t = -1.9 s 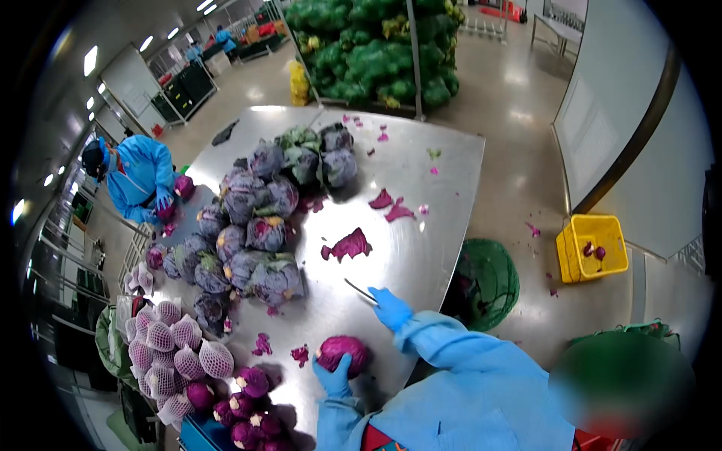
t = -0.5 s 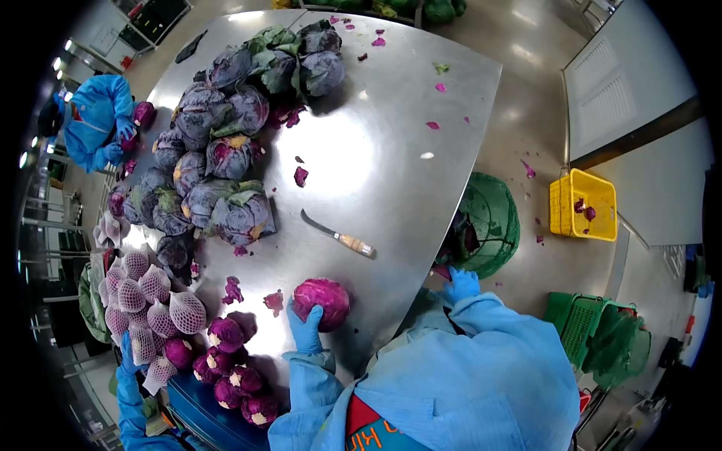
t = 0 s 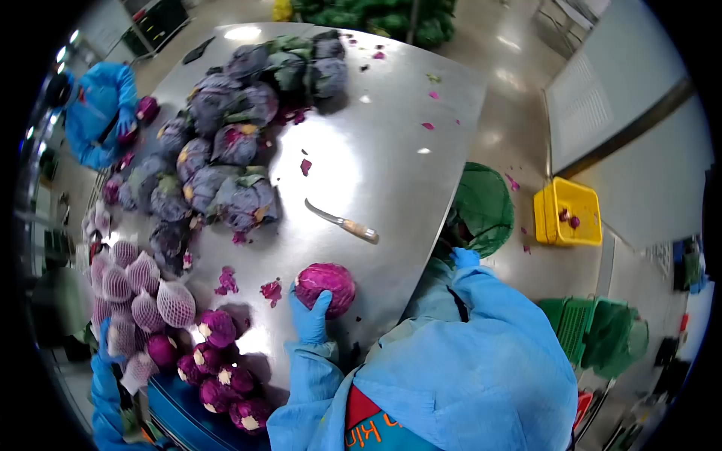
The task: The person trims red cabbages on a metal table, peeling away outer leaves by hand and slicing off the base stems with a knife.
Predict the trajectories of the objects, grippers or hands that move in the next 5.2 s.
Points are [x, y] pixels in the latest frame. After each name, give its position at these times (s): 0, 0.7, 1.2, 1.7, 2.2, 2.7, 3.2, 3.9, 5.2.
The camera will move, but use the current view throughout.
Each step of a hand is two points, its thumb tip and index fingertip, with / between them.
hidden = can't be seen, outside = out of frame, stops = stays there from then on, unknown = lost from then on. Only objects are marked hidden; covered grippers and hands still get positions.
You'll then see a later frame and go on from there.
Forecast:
peeled red cabbage: [325, 290] [347, 286] [357, 293] [321, 257] [322, 244] [329, 243] [318, 265] [316, 261] [327, 258]
curved knife with wooden handle: [342, 222] [335, 219] [351, 237] [346, 237] [354, 249] [350, 258] [347, 266] [334, 260] [330, 237]
white stem slice: hidden hidden hidden hidden hidden [330, 221] [323, 150] stops
left hand: [329, 294]/[302, 279] [374, 302]/[315, 282] [372, 301]/[326, 283] [348, 265]/[291, 254] [347, 253]/[295, 239] [353, 253]/[301, 235] [346, 276]/[290, 265] [347, 267]/[289, 262] [356, 262]/[299, 259]
right hand: [449, 255]/[452, 251] [349, 227]/[347, 212] [356, 246]/[349, 246] [347, 247]/[348, 245] [357, 248]/[368, 243] [340, 227]/[354, 231] [346, 266]/[359, 265] [334, 259]/[355, 258] [330, 249]/[328, 240]

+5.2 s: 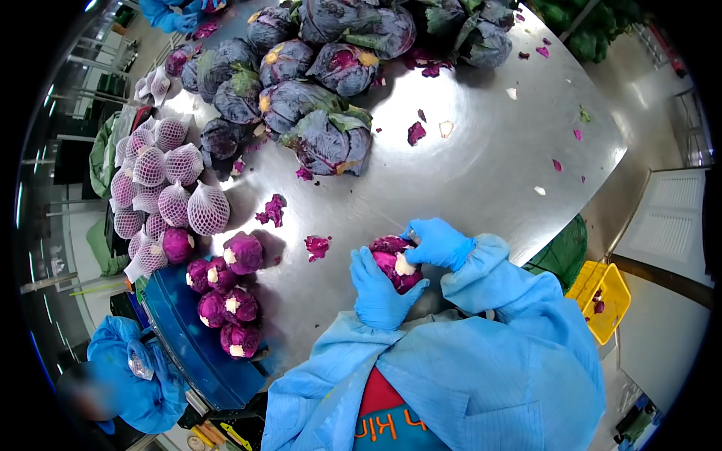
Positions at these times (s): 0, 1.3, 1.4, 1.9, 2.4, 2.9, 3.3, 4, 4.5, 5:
peeled red cabbage: [395, 263] [358, 296] [357, 296] [364, 273] [370, 271] [389, 272] [409, 269] [407, 262] [411, 267] [418, 271]
curved knife with wooden handle: [407, 233] [383, 258] [384, 259] [391, 250] [398, 241] hidden hidden [539, 202] [429, 271] [426, 268]
purple leaf with white base: [389, 244] [487, 117] stops
dark purple leaf piece: hidden hidden hidden hidden [392, 247] [408, 213] [496, 81] stops
narrow purple leaf piece: hidden hidden hidden hidden hidden hidden [409, 242] [496, 236] [488, 151] [488, 151]
left hand: [420, 281]/[366, 249] [368, 306]/[334, 275] [365, 305]/[342, 279] [369, 287]/[341, 255] [367, 287]/[353, 249] [399, 293]/[371, 248] [420, 296]/[394, 244] [420, 289]/[389, 239] [420, 293]/[403, 244] [426, 295]/[411, 245]
right hand: [403, 254]/[405, 238] [370, 276]/[370, 274] [377, 275]/[374, 273] [426, 235]/[424, 219] [396, 252]/[390, 240] [421, 192]/[415, 184] [419, 235]/[407, 223] [507, 225]/[496, 208] [423, 275]/[408, 258] [436, 283]/[435, 269]

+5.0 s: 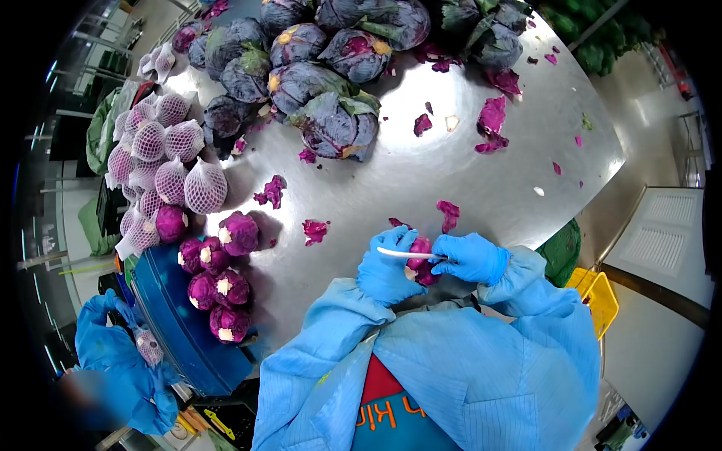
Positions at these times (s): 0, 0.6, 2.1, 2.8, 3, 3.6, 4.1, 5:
peeled red cabbage: [419, 259] [403, 254] [371, 251] [376, 246] [377, 245] [380, 232] [389, 248] [384, 239]
curved knife with wooden handle: [426, 256] [527, 204] hidden [425, 203] [423, 213] [413, 249] [460, 233] [402, 244]
left hand: [424, 284]/[413, 233] [409, 281]/[386, 228] [358, 244]/[344, 240] [388, 275]/[360, 224] [388, 272]/[363, 221] [401, 258]/[362, 219] [408, 270]/[372, 230] [401, 262]/[349, 216]
right hand: [436, 271]/[436, 258] [518, 182]/[520, 170] [388, 286]/[389, 243] [409, 225]/[407, 215] [402, 238]/[399, 219] [400, 257]/[398, 247] [457, 238]/[449, 245] [401, 251]/[414, 253]

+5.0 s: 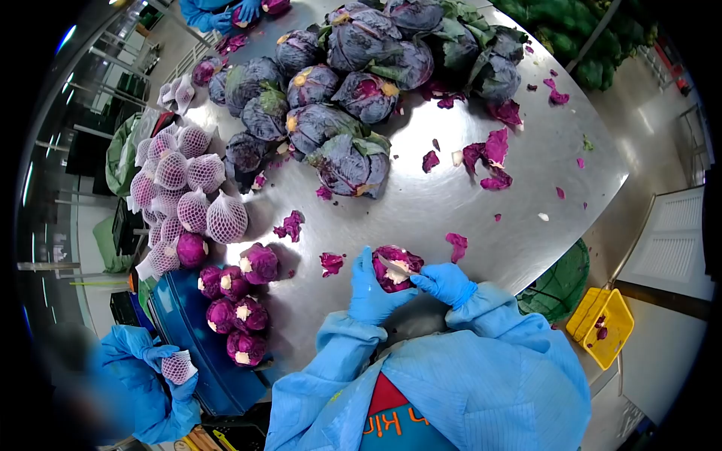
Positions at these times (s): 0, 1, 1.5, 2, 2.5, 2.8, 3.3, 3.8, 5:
peeled red cabbage: [396, 269] [396, 267] [396, 272] [398, 280] [376, 293] [376, 296] [363, 304] [384, 296] [394, 300]
curved knife with wooden handle: [413, 274] [418, 266] [408, 247] [403, 251] [398, 255] [395, 257] [391, 269] [386, 282] [397, 288]
crumpled purple leaf: hidden hidden [409, 257] [429, 242] [498, 188] stops
ragged purple leaf: hidden hidden hidden hidden hidden [378, 268] [409, 280] [390, 222] [390, 222]
left hand: [412, 291]/[363, 249] [418, 287]/[368, 250] [415, 289]/[372, 255] [413, 292]/[391, 258] [391, 315]/[366, 277] [385, 306]/[353, 282] [358, 316]/[348, 284] [386, 305]/[381, 270] [393, 320]/[401, 279]
right hand: [412, 281]/[424, 282] [415, 271]/[419, 274] [403, 265]/[401, 250] [442, 235]/[445, 223] [394, 266]/[393, 258] [387, 273]/[381, 273] [411, 257]/[412, 249] [391, 300]/[385, 274] [407, 293]/[386, 284]

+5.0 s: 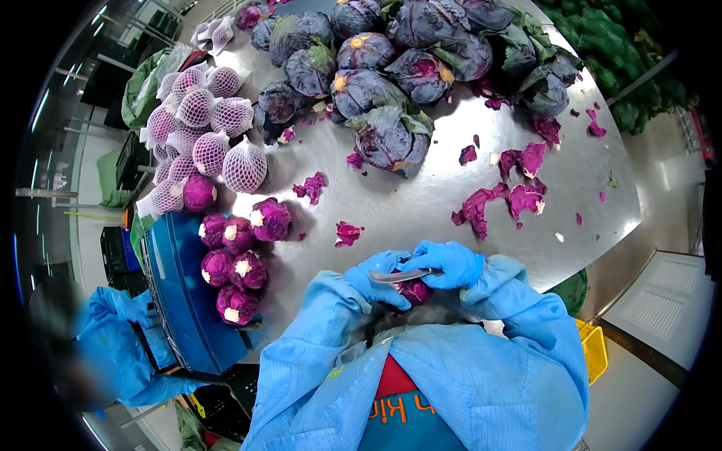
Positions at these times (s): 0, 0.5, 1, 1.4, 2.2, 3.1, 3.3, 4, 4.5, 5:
peeled red cabbage: [410, 284] [401, 283] [412, 281] [421, 286] [403, 279] [409, 277] [409, 278] [397, 282] [393, 282] [386, 285]
curved knife with wooden handle: [417, 273] [420, 274] [424, 275] [432, 283] [424, 267] [425, 254] [425, 252] [422, 273] [409, 272] [485, 199]
broad purple cabbage leaf: hidden hidden hidden hidden hidden hidden hidden hidden [402, 266] [458, 207]
left hand: [404, 305]/[419, 265] [399, 305]/[400, 256] [411, 304]/[415, 260] [414, 309]/[419, 261] [407, 290]/[410, 255] [407, 298]/[403, 255] [409, 301]/[407, 259] [393, 306]/[394, 256] [398, 303]/[392, 254] [382, 292]/[364, 252]
right hand: [426, 279]/[407, 267] [467, 256]/[465, 245] [427, 286]/[415, 265] [445, 290]/[442, 278] [423, 284]/[421, 261] [450, 218]/[456, 195] [413, 267]/[417, 253] [422, 293]/[415, 258] [419, 280]/[406, 258] [483, 223]/[492, 196]

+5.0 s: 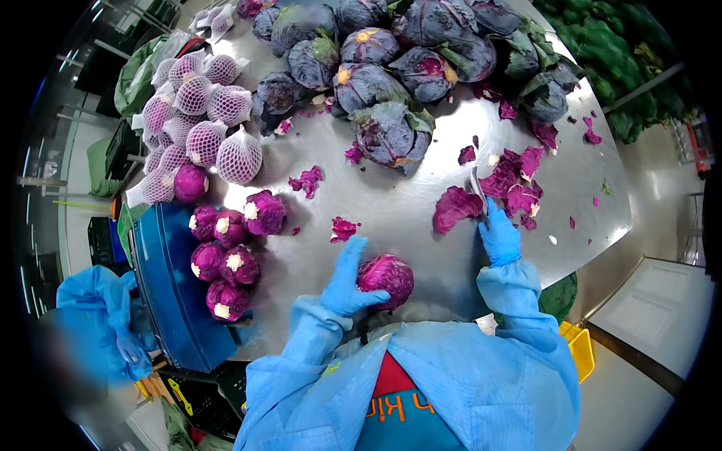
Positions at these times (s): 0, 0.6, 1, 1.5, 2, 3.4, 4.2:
peeled red cabbage: [385, 282] [394, 284] [394, 284] [394, 284] [401, 284] [449, 257] [358, 252]
curved knife with wooden handle: [483, 200] [487, 221] [487, 221] [487, 221] [484, 217] [459, 271] [463, 270]
left hand: [381, 289]/[363, 248] [343, 385]/[340, 380] [339, 407]/[339, 403] [337, 409]/[341, 405] [400, 296]/[394, 260] [458, 283]/[441, 225] [313, 254]/[382, 231]
right hand: [480, 223]/[490, 197] [450, 363]/[440, 348] [455, 377]/[447, 357] [468, 376]/[456, 372] [478, 239]/[485, 222] [461, 282]/[467, 282] [464, 258]/[453, 272]

